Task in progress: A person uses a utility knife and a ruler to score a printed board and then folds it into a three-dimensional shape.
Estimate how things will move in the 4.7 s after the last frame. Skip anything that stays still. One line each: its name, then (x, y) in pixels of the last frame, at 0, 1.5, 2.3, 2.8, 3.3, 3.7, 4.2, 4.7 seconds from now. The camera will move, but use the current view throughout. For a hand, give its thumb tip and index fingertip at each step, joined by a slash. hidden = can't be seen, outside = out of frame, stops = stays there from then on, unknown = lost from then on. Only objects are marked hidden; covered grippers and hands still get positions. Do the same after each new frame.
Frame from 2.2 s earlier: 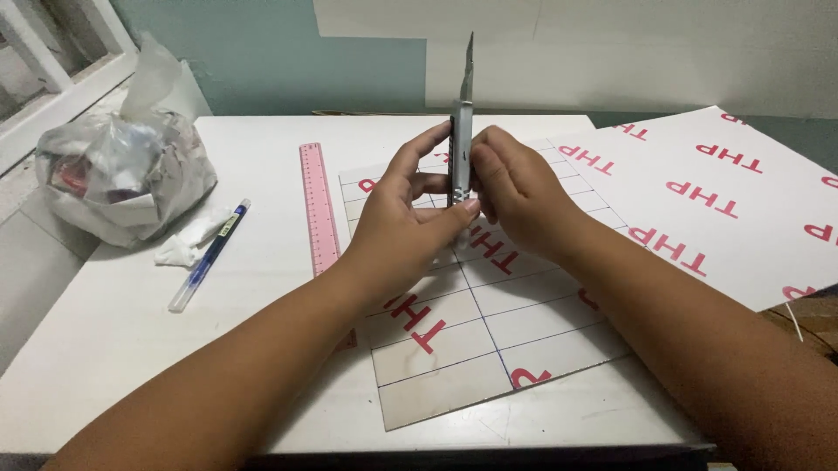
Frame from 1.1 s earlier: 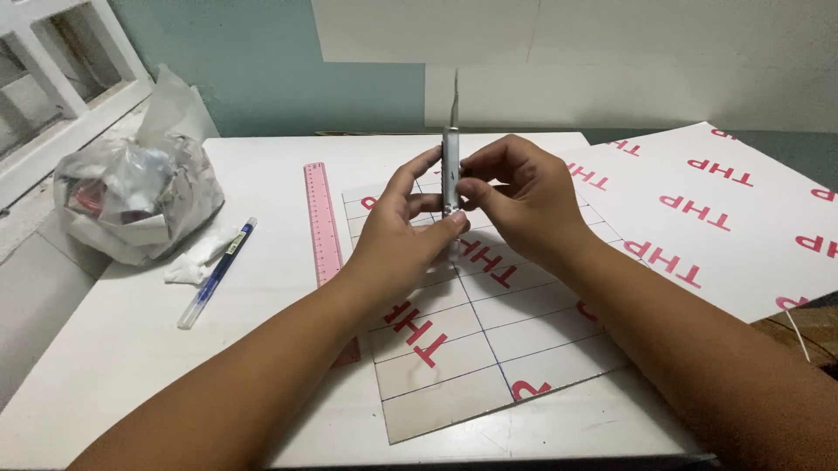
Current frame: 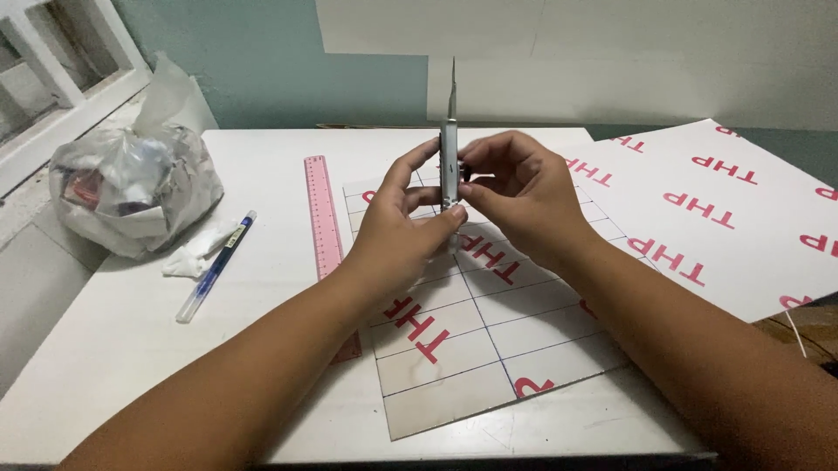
silver utility knife: (449, 167) (421, 164) (429, 156) (459, 150) (447, 149) (436, 161) stops
left hand: (458, 215)/(435, 146) (434, 186)/(396, 132) (445, 184)/(402, 117) (469, 205)/(439, 114) (461, 199)/(424, 117) (451, 196)/(412, 130) stops
right hand: (457, 188)/(463, 161) (450, 202)/(439, 172) (458, 188)/(451, 187) (471, 169)/(464, 221) (461, 173)/(450, 211) (457, 190)/(451, 201) (458, 189)/(447, 189) (465, 186)/(451, 193)

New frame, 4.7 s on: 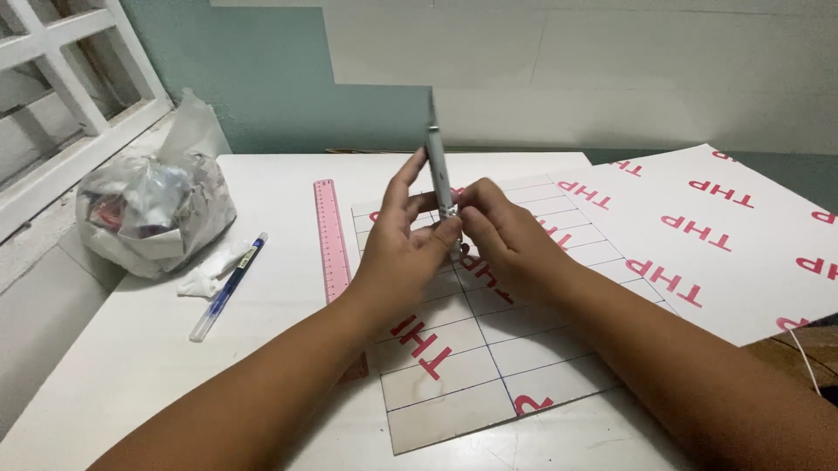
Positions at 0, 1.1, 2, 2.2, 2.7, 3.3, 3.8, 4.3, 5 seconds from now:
silver utility knife: (443, 186) (442, 187) (436, 188) (442, 202) (333, 203) (301, 208) (313, 203) stops
white board with red THP print: (605, 266) (605, 266) (605, 266) (605, 266) (605, 266) (605, 266) (609, 262) (631, 218) (686, 168)
left hand: (457, 220)/(419, 151) (468, 219)/(423, 155) (443, 215)/(420, 162) (419, 197)/(433, 180) (323, 220)/(311, 214) (313, 218)/(290, 211) (390, 205)/(344, 166) (418, 145)/(419, 153) outside
right hand: (468, 209)/(454, 215) (475, 211)/(463, 161) (501, 183)/(472, 166) (495, 188)/(469, 175) (502, 220)/(506, 199) (450, 194)/(454, 172) (444, 169)/(442, 163) (474, 49)/(464, 71) outside

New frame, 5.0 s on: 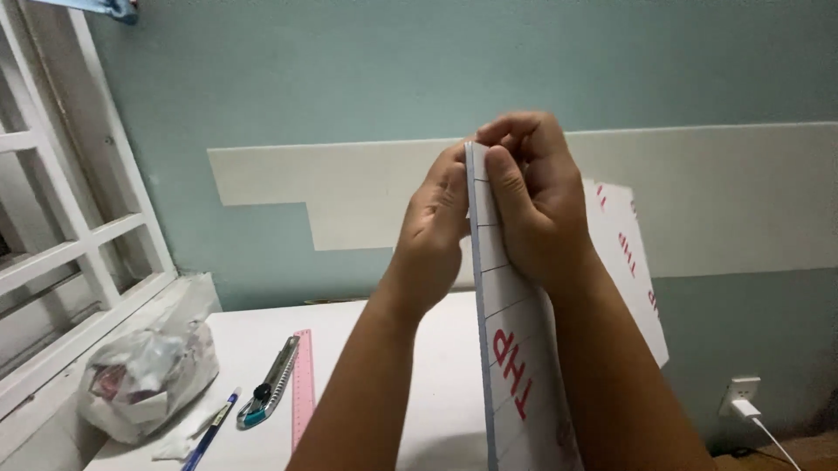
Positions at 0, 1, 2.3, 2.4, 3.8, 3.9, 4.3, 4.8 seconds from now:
white board with red THP print: (550, 321) (540, 302) (536, 293) stops
left hand: (457, 163)/(502, 133) (431, 211)/(441, 185) (434, 187)/(444, 191) (430, 174)/(440, 180) (429, 209)/(440, 178) (433, 216)/(441, 196) (435, 220)/(399, 212) (428, 192)/(438, 195)
right hand: (501, 149)/(484, 132) (467, 179)/(460, 187) (459, 197)/(459, 208) (462, 198)/(462, 211) (453, 199)/(444, 192) stops

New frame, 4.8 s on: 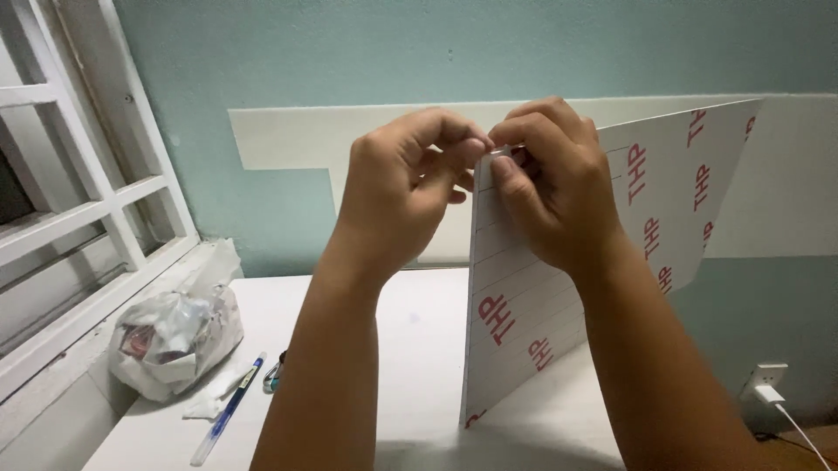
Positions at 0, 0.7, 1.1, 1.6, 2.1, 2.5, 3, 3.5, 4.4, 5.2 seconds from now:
white board with red THP print: (576, 268) (592, 269) (651, 243) (647, 240) (611, 256) (620, 248) (613, 245) (582, 260) (583, 259) (568, 282)
left hand: (475, 151)/(485, 155) (525, 214)/(528, 185) (532, 271)/(538, 247) (448, 275)/(451, 238) (520, 333)/(549, 213) (502, 326)/(540, 247) (436, 319)/(443, 308) (433, 336)/(441, 305) (442, 324)/(452, 285) (457, 339)/(481, 306)
right hand: (501, 159)/(494, 151) (567, 136)/(552, 146) (799, 77)/(755, 81) outside/(803, 78) (784, 80)/(718, 67) (691, 84)/(647, 106) (575, 97)/(582, 131) (512, 141)/(526, 137) (528, 136)/(543, 135) (521, 144)/(521, 135)

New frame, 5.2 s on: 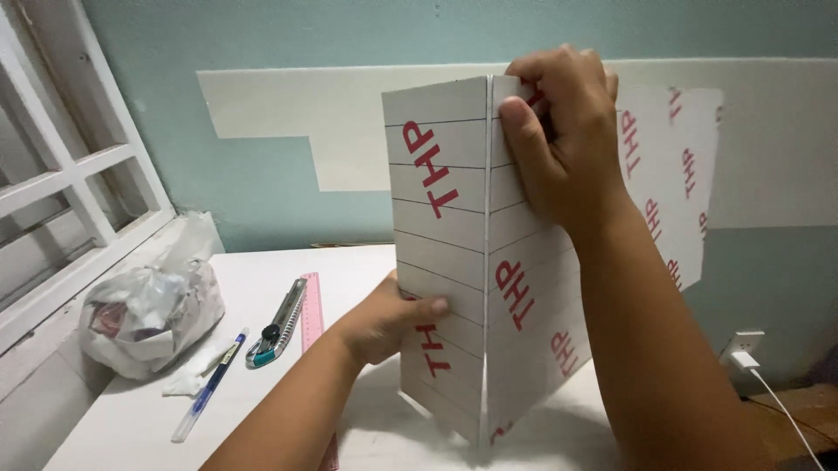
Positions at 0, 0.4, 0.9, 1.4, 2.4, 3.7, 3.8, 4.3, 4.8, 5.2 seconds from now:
white board with red THP print: (557, 249) (559, 244) (556, 254) (546, 255) (566, 234) (621, 218) (621, 222) (557, 305) (529, 320) (520, 315)
left hand: (445, 308)/(469, 275) (429, 213)/(364, 126) (446, 120)/(467, 84) (437, 125)/(450, 108) (445, 121)/(434, 102) (473, 150)/(478, 163) (473, 158)/(468, 167) (394, 222)/(411, 247) (372, 279)/(367, 282) (362, 279)/(379, 310)
right hand: (511, 101)/(511, 93) (515, 91)/(523, 93) (482, 110)/(483, 104) (480, 121)/(487, 111) (455, 117)/(482, 110) (615, 63)/(631, 59) (608, 62)/(625, 61) (445, 168)/(452, 109) (467, 447)/(443, 313) (478, 369)/(460, 345)

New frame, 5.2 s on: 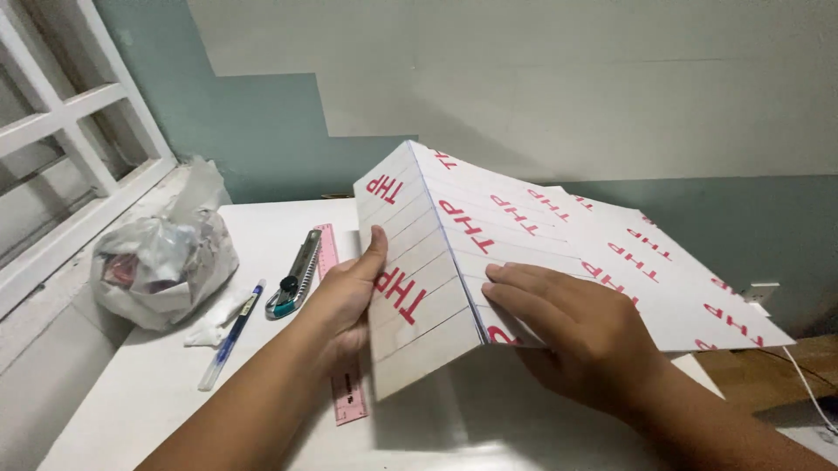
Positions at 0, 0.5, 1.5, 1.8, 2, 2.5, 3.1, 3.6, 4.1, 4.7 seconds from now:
silver utility knife: (296, 275) (296, 275) (296, 275) (296, 275) (279, 276) (276, 251) (372, 255) (401, 249) (378, 247) (447, 211)
white board with red THP print: (550, 262) (563, 260) (554, 261) (581, 277) (583, 285) (579, 292) stops
pink plastic ruler: (346, 373) (346, 373) (346, 373) (346, 373) (346, 373) (346, 373) (346, 373) (346, 373) (346, 373) (341, 289)
left hand: (381, 226)/(399, 260) (391, 248)/(412, 264) (377, 235)/(392, 256) (319, 234)/(302, 222) (310, 263)/(290, 267) (302, 236)/(284, 243) (368, 237)/(395, 244) (432, 249)/(408, 220) (409, 235)/(384, 222) (322, 246)/(308, 223)
right hand: (511, 317)/(493, 292) (512, 330)/(498, 303) (505, 322)/(485, 299) (509, 359)/(491, 337) (523, 412)/(498, 358) (447, 273)/(458, 289) (406, 279)/(431, 253) (433, 240)/(429, 281) (398, 292)/(396, 263) (435, 249)/(421, 242)

